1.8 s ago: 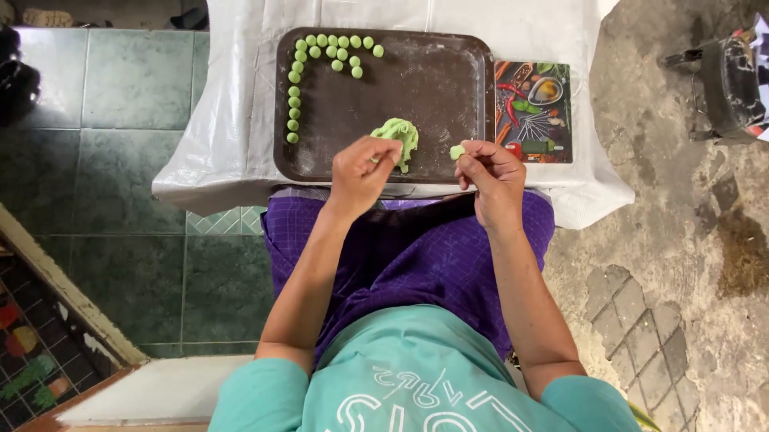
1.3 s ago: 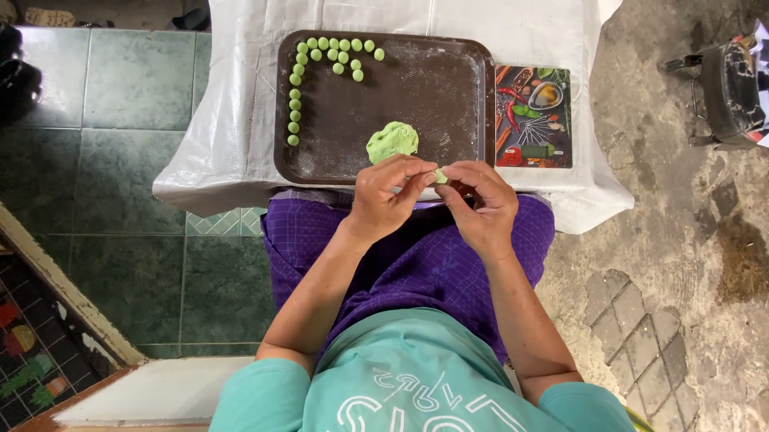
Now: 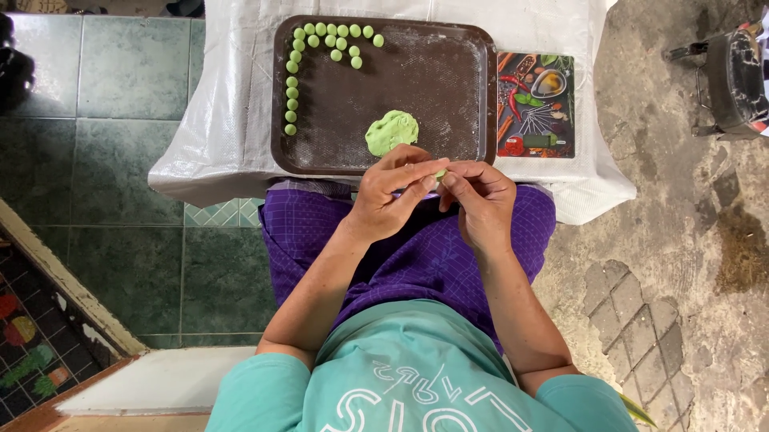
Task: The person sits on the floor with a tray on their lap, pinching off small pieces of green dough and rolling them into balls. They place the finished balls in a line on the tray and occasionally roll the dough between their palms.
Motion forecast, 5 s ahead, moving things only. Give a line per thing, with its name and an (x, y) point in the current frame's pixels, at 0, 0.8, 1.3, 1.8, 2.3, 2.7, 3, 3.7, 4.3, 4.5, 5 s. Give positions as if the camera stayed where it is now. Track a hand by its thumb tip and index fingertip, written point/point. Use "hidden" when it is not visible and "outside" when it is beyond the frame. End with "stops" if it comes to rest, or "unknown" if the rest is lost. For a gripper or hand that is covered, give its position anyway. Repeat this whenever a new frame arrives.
small piece of green dough: (441, 175) (438, 173) (434, 177) (429, 183) (437, 182) (446, 182) (443, 188) (443, 179) (442, 181) (442, 181) (431, 202)
left hand: (430, 176)/(443, 162) (427, 171)/(429, 158) (428, 176)/(432, 167) (434, 188)/(425, 150) (429, 181)/(430, 169) (438, 186)/(442, 177) (429, 186)/(437, 183) (431, 187)/(438, 189) (434, 187)/(439, 184) (435, 187)/(437, 183) (432, 209)/(431, 185)
right hand: (447, 176)/(448, 173) (436, 183)/(443, 172) (433, 185)/(447, 175) (433, 189)/(436, 179) (439, 188)/(442, 173) (450, 180)/(452, 171) (453, 180)/(446, 176) (455, 178)/(451, 172) (455, 174)/(449, 175) (454, 176)/(448, 177) (437, 192)/(433, 198)

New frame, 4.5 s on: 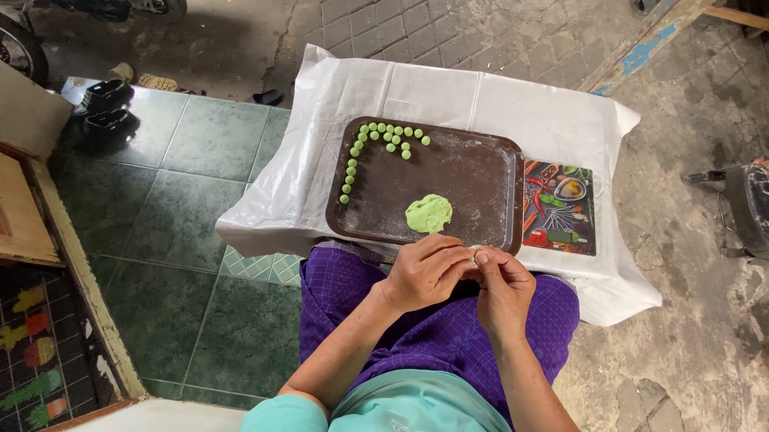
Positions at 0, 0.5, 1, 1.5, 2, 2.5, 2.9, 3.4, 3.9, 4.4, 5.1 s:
small piece of green dough: (475, 256) (463, 273) (469, 257) (465, 276) (472, 260) (470, 277) (465, 271) (472, 261) (467, 265) (472, 247) (467, 253)
left hand: (470, 258)/(472, 254) (465, 277)/(466, 256) (469, 259)/(471, 252) (474, 284)/(478, 267) (468, 262)/(472, 255) (463, 274)/(467, 272) (463, 268)/(466, 260) (467, 263)/(475, 254) (467, 269)/(471, 251) (471, 247)/(476, 233) (463, 249)/(464, 244)
right hand: (484, 255)/(478, 255) (468, 265)/(464, 270) (479, 251)/(471, 251) (466, 268)/(462, 278) (480, 253)/(471, 265) (475, 266)/(469, 282) (474, 261)/(466, 276) (474, 262)/(476, 257) (474, 266)/(467, 263) (475, 244)/(468, 248) (478, 247)/(468, 242)

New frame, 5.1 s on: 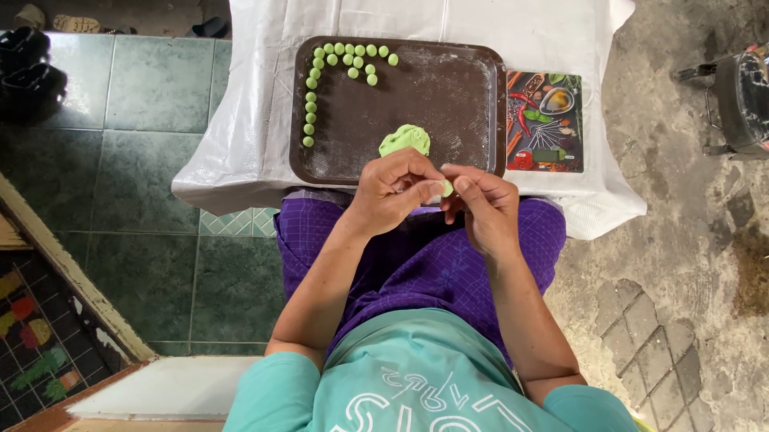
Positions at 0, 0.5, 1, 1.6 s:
right hand: (459, 179)/(447, 175) (455, 183)/(454, 175) (441, 195)/(458, 184) (450, 190)/(454, 184)

